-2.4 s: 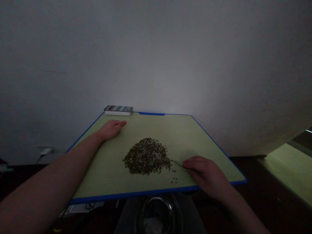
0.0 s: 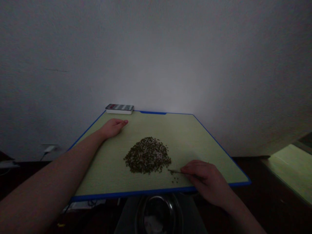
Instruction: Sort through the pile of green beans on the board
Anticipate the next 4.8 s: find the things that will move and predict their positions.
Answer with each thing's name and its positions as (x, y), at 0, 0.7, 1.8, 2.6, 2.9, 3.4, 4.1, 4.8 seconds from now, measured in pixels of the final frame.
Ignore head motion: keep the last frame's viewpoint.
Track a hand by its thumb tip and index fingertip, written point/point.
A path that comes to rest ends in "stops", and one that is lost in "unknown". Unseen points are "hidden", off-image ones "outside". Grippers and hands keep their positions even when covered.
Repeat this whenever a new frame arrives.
clear plastic protractor: (178, 172) (178, 174) (177, 173) (176, 167) (172, 173) (168, 182) (176, 182) (183, 168)
right hand: (188, 173)/(179, 173) (188, 177)/(177, 175) (187, 175)/(177, 174) (182, 166)/(176, 163) (178, 170)/(176, 172) (176, 183)/(175, 187) (187, 191)/(176, 185) (189, 176)/(182, 171)

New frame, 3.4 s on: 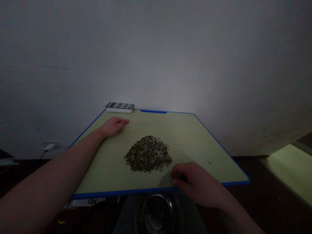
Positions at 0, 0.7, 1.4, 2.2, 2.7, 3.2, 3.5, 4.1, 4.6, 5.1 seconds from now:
clear plastic protractor: (168, 181) (176, 181) (183, 167) (182, 154) (188, 147) (183, 148) (178, 154) (173, 151) (182, 156) (185, 158)
right hand: (177, 181)/(176, 185) (188, 189)/(177, 184) (190, 174)/(182, 170) (186, 159)/(180, 157) (190, 150)/(187, 149) (184, 150)/(183, 152) (181, 157)/(178, 159) (175, 151)/(172, 153) (186, 159)/(181, 161) (190, 160)/(186, 154)

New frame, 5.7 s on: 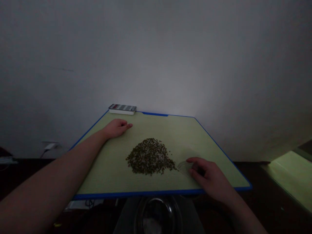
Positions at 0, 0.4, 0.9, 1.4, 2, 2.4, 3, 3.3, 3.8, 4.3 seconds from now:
clear plastic protractor: (185, 167) (184, 168) (183, 165) (181, 170) (179, 171) (179, 173) (175, 184) (181, 187) (171, 180) (181, 173)
right hand: (191, 169)/(186, 163) (190, 170)/(185, 163) (188, 167)/(183, 161) (187, 171)/(181, 164) (185, 171)/(178, 164) (185, 173)/(178, 165) (183, 183)/(174, 174) (192, 187)/(183, 178) (183, 193)/(170, 183) (192, 184)/(181, 176)

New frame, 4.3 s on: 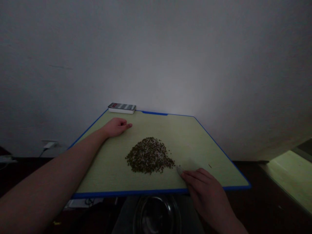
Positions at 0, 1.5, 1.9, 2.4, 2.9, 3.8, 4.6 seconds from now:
clear plastic protractor: (181, 172) (180, 171) (179, 170) (183, 162) (177, 167) (181, 159) (182, 155)
right hand: (191, 183)/(180, 175) (190, 178)/(180, 174) (190, 177)/(179, 173) (190, 168)/(181, 164) (185, 174)/(174, 169) (188, 165)/(179, 160) (188, 157)/(181, 155)

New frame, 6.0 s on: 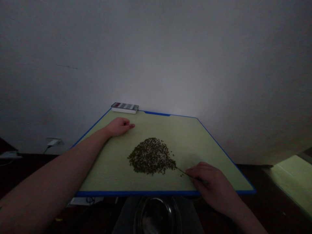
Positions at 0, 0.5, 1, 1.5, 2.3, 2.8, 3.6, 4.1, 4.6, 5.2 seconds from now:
clear plastic protractor: (184, 172) (182, 173) (183, 169) (181, 174) (179, 173) (180, 167) (172, 169) (173, 167) (173, 170) (170, 166)
right hand: (195, 177)/(185, 176) (191, 177)/(182, 177) (189, 172)/(181, 170) (189, 177)/(182, 177) (185, 174)/(178, 166) (184, 169)/(177, 160) (179, 171)/(171, 164) (179, 169)/(173, 164) (180, 171)/(173, 166) (177, 168)/(170, 162)

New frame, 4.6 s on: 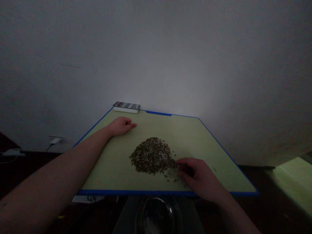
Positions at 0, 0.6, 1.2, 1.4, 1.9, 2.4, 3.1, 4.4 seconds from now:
clear plastic protractor: (175, 170) (172, 166) (173, 165) (170, 165) (167, 169) (163, 171) (174, 171) (193, 177)
right hand: (182, 172)/(175, 166) (178, 168)/(172, 162) (178, 168)/(170, 162) (177, 169)/(169, 163) (176, 171)/(166, 165) (172, 172)/(161, 165) (182, 173)/(175, 164) (199, 182)/(192, 172)

